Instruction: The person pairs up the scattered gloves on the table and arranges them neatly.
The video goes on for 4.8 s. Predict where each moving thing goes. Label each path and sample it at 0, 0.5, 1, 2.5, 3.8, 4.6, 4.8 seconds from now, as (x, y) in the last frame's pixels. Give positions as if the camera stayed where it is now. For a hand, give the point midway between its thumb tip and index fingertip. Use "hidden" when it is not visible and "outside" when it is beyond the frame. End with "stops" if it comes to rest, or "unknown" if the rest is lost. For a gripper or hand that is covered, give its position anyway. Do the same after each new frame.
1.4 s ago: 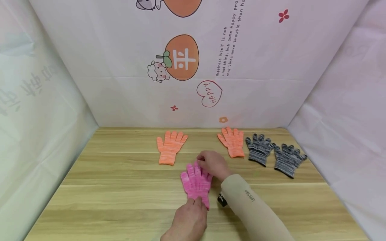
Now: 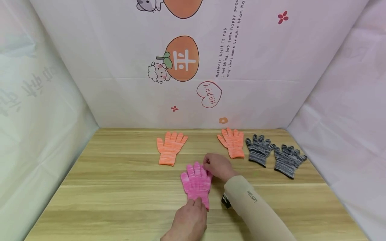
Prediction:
left hand: (206, 214) (206, 213) (206, 213) (207, 213) (204, 198) (202, 201) (202, 201)
right hand: (208, 166) (207, 170) (215, 168) (216, 170) (209, 186) (213, 171) (214, 172)

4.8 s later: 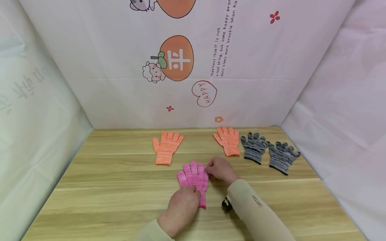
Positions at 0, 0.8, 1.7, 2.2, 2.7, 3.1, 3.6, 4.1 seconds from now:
left hand: (199, 200) (198, 200) (198, 200) (198, 200) (198, 200) (199, 199) (199, 199) (182, 172)
right hand: (211, 171) (205, 164) (205, 167) (205, 166) (204, 166) (201, 176) (198, 188) (200, 190)

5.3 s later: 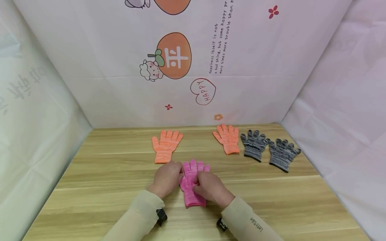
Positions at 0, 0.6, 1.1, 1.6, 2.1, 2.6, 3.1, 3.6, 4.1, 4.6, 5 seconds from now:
pair of pink knit gloves: (194, 183) (194, 183) (194, 183) (194, 183) (194, 183) (194, 184) (195, 183) (194, 183) (186, 188) (172, 192) (160, 193)
left hand: (186, 174) (186, 176) (185, 177) (185, 179) (185, 181) (192, 178) (198, 186) (199, 190) (189, 196) (174, 200) (162, 201)

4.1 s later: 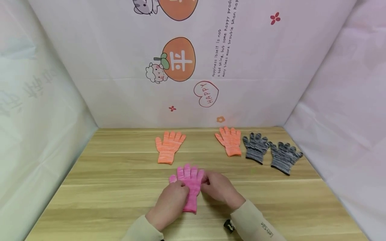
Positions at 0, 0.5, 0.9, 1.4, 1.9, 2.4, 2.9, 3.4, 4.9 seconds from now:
pair of pink knit gloves: (188, 187) (174, 191) (162, 192) (149, 190) (138, 188) (133, 186) (131, 184) stops
left hand: (190, 194) (176, 199) (164, 199) (153, 196) (142, 194) (136, 192) (133, 191) stops
right hand: (206, 186) (206, 186) (206, 185) (208, 181) (213, 174) (220, 167) (232, 160) (238, 146) (238, 150)

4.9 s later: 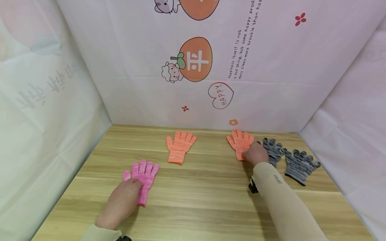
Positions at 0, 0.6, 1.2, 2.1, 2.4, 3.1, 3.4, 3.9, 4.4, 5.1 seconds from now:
orange knit glove: (242, 145) (242, 146) (242, 147) (243, 151) (240, 154) (232, 166) (230, 173) (228, 184) (228, 190) (228, 193)
right hand: (251, 154) (249, 152) (250, 149) (249, 149) (247, 151) (239, 165) (237, 172) (235, 185) (236, 196) (237, 202)

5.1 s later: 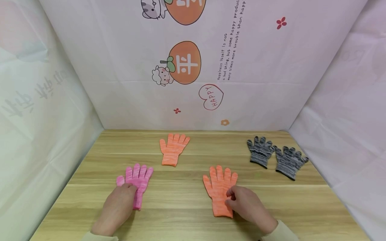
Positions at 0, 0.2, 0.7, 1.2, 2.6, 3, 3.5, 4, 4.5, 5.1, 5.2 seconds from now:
left hand: (138, 195) (137, 195) (137, 195) (137, 195) (137, 193) (138, 194) (148, 178) (158, 160) (166, 155) (168, 151) (169, 151)
right hand: (230, 200) (231, 199) (232, 196) (232, 194) (229, 186) stops

